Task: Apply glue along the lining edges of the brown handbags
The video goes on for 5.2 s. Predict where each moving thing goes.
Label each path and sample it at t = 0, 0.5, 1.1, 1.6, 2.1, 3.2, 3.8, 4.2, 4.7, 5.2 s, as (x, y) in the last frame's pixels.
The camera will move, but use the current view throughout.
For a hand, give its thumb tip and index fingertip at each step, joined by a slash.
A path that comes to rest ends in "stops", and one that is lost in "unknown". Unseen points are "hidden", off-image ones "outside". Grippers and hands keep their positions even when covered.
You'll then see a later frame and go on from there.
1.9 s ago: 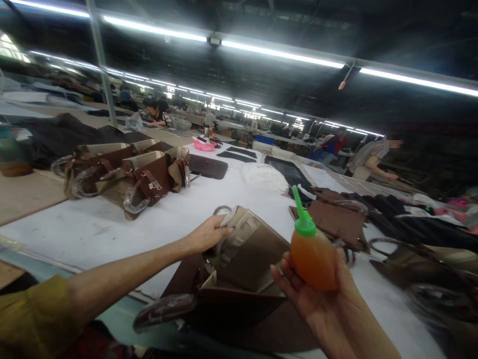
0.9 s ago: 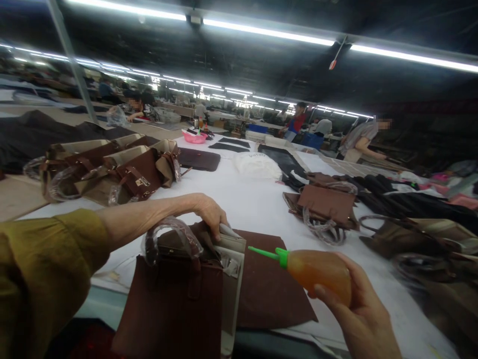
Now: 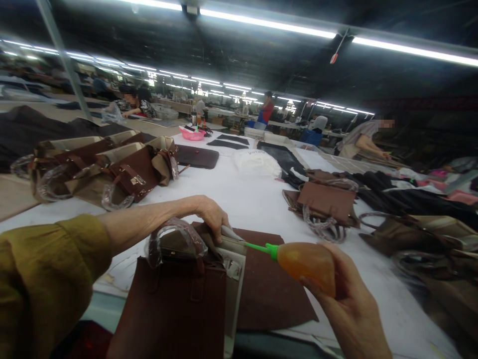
amber glue bottle with green nozzle: (304, 265) (304, 272) (303, 272) (299, 285) (301, 287) (296, 304) (290, 335) (296, 336) (295, 277) (279, 262)
brown handbag with beige lining: (184, 297) (183, 298) (184, 303) (184, 305) (185, 305) (189, 308) (189, 309) (185, 311) (203, 269) (203, 269)
left hand: (217, 246)/(224, 249) (216, 244)/(226, 245) (218, 248)/(227, 248) (219, 250)/(226, 250) (218, 250)/(224, 252) (221, 252)/(229, 253) (222, 255)/(228, 254) (220, 253)/(225, 254) (223, 240)/(225, 236) (227, 240)/(229, 235)
right hand: (306, 272)/(318, 246) (305, 283)/(317, 253) (304, 277)/(313, 253) (302, 291)/(309, 264) (304, 294)/(311, 270) (297, 311)/(302, 282) (293, 346)/(296, 308) (303, 338)/(301, 305) (298, 278)/(300, 264) (279, 263)/(287, 252)

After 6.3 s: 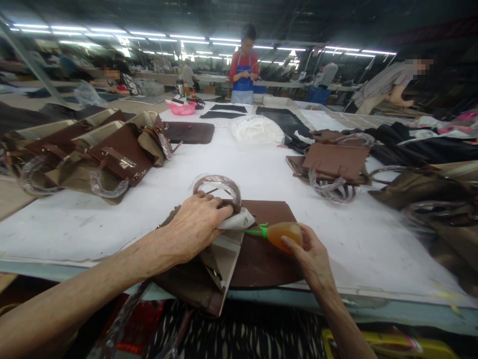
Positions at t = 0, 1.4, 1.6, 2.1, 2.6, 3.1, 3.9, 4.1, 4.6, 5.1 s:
amber glue bottle with green nozzle: (284, 236) (283, 254) (284, 250) (285, 266) (285, 269) (283, 298) (289, 321) (287, 322) (287, 327) (285, 341)
brown handbag with beige lining: (200, 257) (197, 267) (197, 268) (195, 270) (195, 272) (195, 273) (200, 272) (201, 270) stops
left hand: (225, 225)/(229, 217) (213, 243)/(227, 229) (212, 245)/(226, 229) (211, 249)/(224, 234) (210, 252)/(224, 237) (209, 253)/(223, 238) (209, 250)/(224, 235) stops
right hand: (285, 236)/(291, 224) (285, 251)/(288, 241) (285, 249)/(290, 238) (287, 261)/(286, 252) (287, 265)/(289, 253) (286, 294)/(287, 275) (294, 313)/(287, 301) (292, 315)/(284, 305) (290, 316)/(280, 315) (290, 331)/(286, 319)

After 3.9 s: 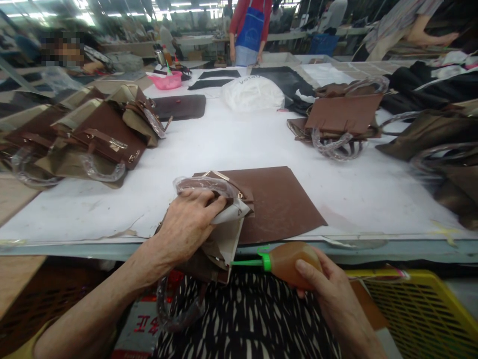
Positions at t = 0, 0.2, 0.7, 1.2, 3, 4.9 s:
amber glue bottle with green nozzle: (293, 264) (291, 265) (291, 269) (290, 279) hidden (256, 107)
brown handbag with beige lining: (205, 233) (205, 231) (205, 231) (203, 230) (191, 227) (208, 169)
left hand: (212, 215)/(225, 200) (211, 215)/(225, 200) (212, 216)/(224, 200) (213, 213)/(225, 198) (207, 193)/(214, 183) unknown
right hand: (297, 258)/(291, 250) (296, 260)/(288, 253) (294, 261)/(285, 262) (294, 272)/(290, 263) unknown

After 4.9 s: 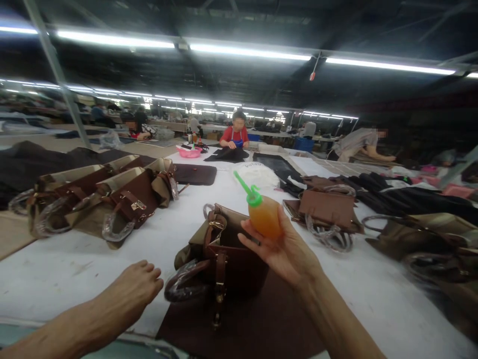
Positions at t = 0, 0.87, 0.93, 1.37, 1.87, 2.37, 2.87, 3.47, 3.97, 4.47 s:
amber glue bottle with green nozzle: (265, 215) (269, 228) (270, 229) (275, 229) (276, 231) (270, 231) (286, 229) (346, 294) (318, 297) (334, 279)
brown handbag with beige lining: (226, 257) (212, 287) (215, 286) (225, 280) (229, 276) (229, 271) (230, 276) (181, 322) (181, 345) (185, 342)
right hand: (279, 206)/(261, 207) (287, 218)/(263, 216) (287, 217)/(265, 218) (291, 218)/(271, 218) (290, 219)/(272, 217) (283, 217)/(263, 221) (297, 218)/(278, 220) (351, 284)/(336, 270) (320, 297)/(325, 274) (338, 278)/(329, 258)

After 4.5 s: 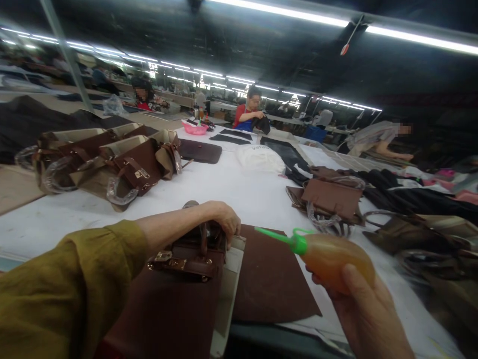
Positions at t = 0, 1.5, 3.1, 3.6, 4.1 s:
amber glue bottle with green nozzle: (336, 261) (298, 265) (290, 280) (290, 288) (292, 278)
brown handbag with beige lining: (183, 295) (183, 293) (182, 304) (181, 307) (180, 308)
right hand: (342, 261)/(333, 242) (295, 272)/(311, 252) (292, 281)/(298, 266) (290, 292)/(298, 272) (293, 281)/(302, 264)

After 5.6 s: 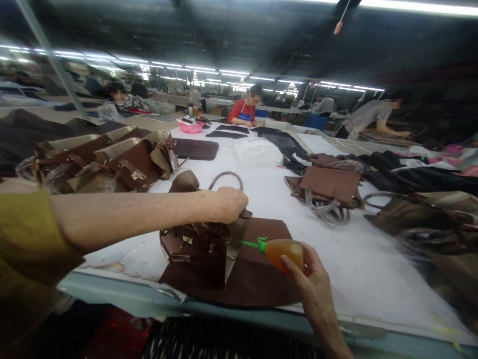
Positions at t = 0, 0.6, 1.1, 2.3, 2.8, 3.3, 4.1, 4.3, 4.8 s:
amber glue bottle with green nozzle: (283, 254) (275, 256) (276, 262) (272, 266) (272, 269) (277, 272) (275, 269) (272, 268) (274, 279)
brown handbag with beige lining: (203, 237) (193, 243) (188, 259) (180, 275) (180, 280) stops
left hand: (232, 219)/(236, 213) (227, 220)/(227, 219) (216, 249)/(218, 242) (208, 257)/(212, 256) (209, 264)/(212, 263) (209, 266)/(213, 262) stops
right hand: (285, 254)/(293, 243) (273, 258)/(285, 244) (275, 259)/(282, 250) (273, 262)/(279, 254) (273, 264)/(278, 256) (279, 266)/(281, 262) (277, 263)/(279, 258) (274, 261)/(275, 258) (275, 269)/(274, 267)

